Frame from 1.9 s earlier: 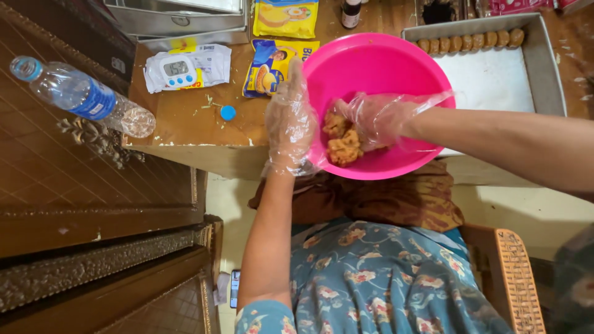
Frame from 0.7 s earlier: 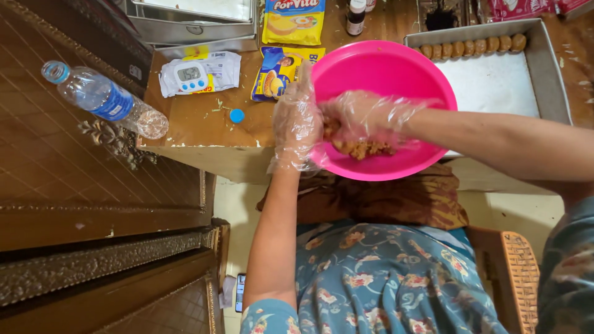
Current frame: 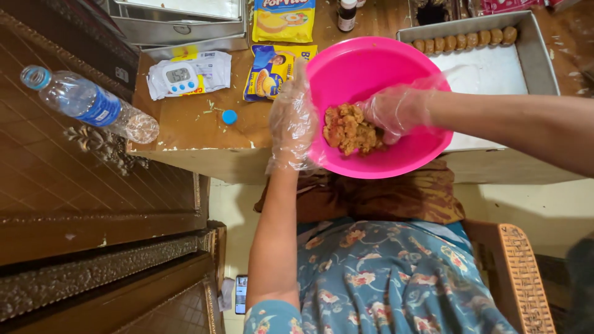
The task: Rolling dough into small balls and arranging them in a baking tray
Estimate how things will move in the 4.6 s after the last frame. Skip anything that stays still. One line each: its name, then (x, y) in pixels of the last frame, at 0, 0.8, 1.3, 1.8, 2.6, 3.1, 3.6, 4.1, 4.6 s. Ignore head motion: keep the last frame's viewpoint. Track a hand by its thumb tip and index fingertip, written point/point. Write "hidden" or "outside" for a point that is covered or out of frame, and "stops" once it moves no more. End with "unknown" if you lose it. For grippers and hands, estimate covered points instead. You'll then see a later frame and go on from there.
crumbly brown dough mass: (352, 129) (349, 132) (350, 144) (360, 131) (343, 140) (347, 134) (355, 131) (365, 128) (363, 127)
left hand: (304, 98)/(301, 63) (303, 99)/(299, 61) (306, 69)/(302, 63) (304, 94)/(303, 62) (306, 80)/(303, 65) (306, 69)/(306, 64) (310, 88)/(306, 60) stops
right hand: (390, 142)/(362, 111) (357, 131)/(325, 100) (343, 160)/(329, 125) (344, 126)/(337, 109) (378, 163)/(349, 110) (364, 129)/(356, 121) (345, 120)/(334, 99) (347, 113)/(336, 99) (356, 87)/(340, 69)

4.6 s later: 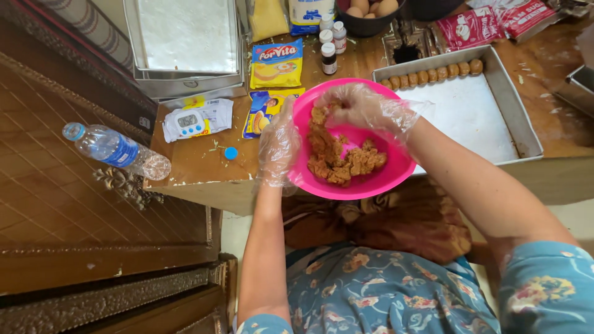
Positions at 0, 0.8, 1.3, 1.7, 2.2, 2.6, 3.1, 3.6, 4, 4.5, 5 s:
small brown dough ball: hidden hidden hidden hidden (365, 99) (367, 93) (370, 84) hidden hidden hidden hidden
left hand: (291, 126)/(290, 102) (292, 121)/(291, 101) (338, 89)/(334, 90) (331, 93)/(323, 87) (326, 86)/(320, 86) (326, 93)/(321, 86) (322, 98)/(320, 95) (321, 86)/(318, 89) (321, 90)/(318, 84) (320, 91)/(316, 89) (324, 92)/(317, 83)
right hand: (330, 122)/(315, 109) (334, 104)/(328, 99) (355, 98)/(345, 95) (343, 105)/(334, 97) (361, 79)/(354, 87) (369, 59)/(372, 98) (367, 65)/(362, 85) (361, 75)/(352, 79) (354, 96)/(349, 98) (352, 126)/(353, 114) (341, 134)/(342, 126)

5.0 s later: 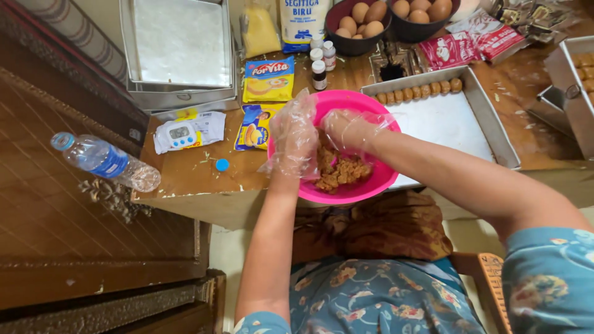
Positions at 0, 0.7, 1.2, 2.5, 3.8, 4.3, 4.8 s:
right hand: (330, 146)/(331, 138) (315, 148)/(319, 138) (311, 115)/(315, 124) (312, 97)/(321, 103) (318, 79)/(320, 89) (321, 80)/(321, 90) (316, 86)/(313, 91)

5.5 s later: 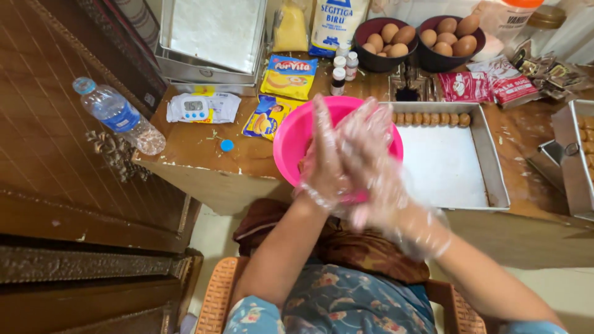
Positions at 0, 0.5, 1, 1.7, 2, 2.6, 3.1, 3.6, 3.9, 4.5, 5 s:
small brown dough ball: hidden hidden hidden hidden (388, 181) (406, 188) (403, 184) (406, 185) (407, 186) (410, 189) (411, 192)
left hand: (313, 98)/(376, 100) (287, 128)/(358, 135) (324, 143)/(367, 140) (301, 140)/(383, 124) (315, 138)/(399, 126) (384, 151)/(409, 141) (417, 190)/(418, 183) (420, 190)/(428, 184) (413, 185)/(410, 169) (386, 166)/(411, 171) (401, 183)/(418, 180)
right hand: (361, 186)/(348, 133) (352, 252)/(336, 157) (356, 233)/(345, 146) (369, 226)/(378, 135) (371, 249)/(380, 154) (397, 200)/(407, 174) (402, 201)/(403, 173) (403, 204)/(404, 184) (398, 205)/(411, 178) (398, 202)/(407, 175) (398, 212)/(402, 192)

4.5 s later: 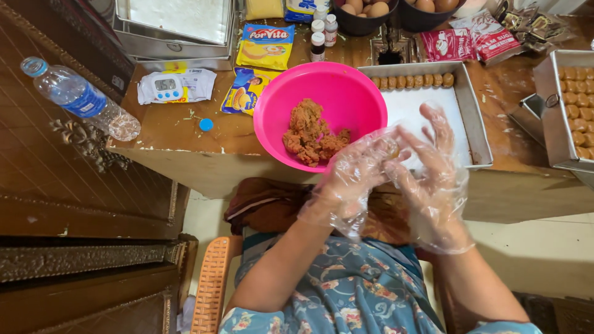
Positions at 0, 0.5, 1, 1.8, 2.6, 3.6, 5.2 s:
small brown dough ball: (394, 150) (395, 154) (396, 157) (399, 159) (396, 162) hidden hidden
left hand: (368, 130)/(394, 133) (385, 145)/(402, 142) (379, 143)/(394, 146) (403, 172)/(386, 116) (405, 169)/(386, 125) (375, 169)/(378, 160) (360, 170)/(371, 159)
right hand: (382, 164)/(390, 136) (383, 175)/(386, 155) (381, 171)/(388, 147) (399, 174)/(404, 147) (389, 172)/(394, 152) (407, 101)/(409, 96) (449, 88)/(468, 74)

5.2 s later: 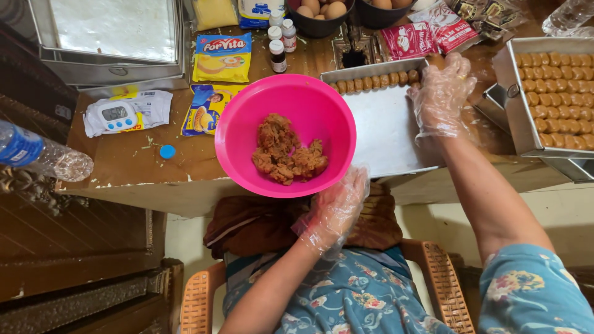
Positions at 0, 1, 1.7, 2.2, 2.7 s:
left hand: (338, 183)/(348, 169) (363, 173)/(357, 191) (342, 193)/(343, 181) (266, 141)/(266, 128) (266, 141)/(267, 129)
right hand: (417, 88)/(435, 72) (407, 107)/(414, 84) (301, 115)/(294, 107) (273, 138)/(280, 133) (274, 138)/(275, 129)

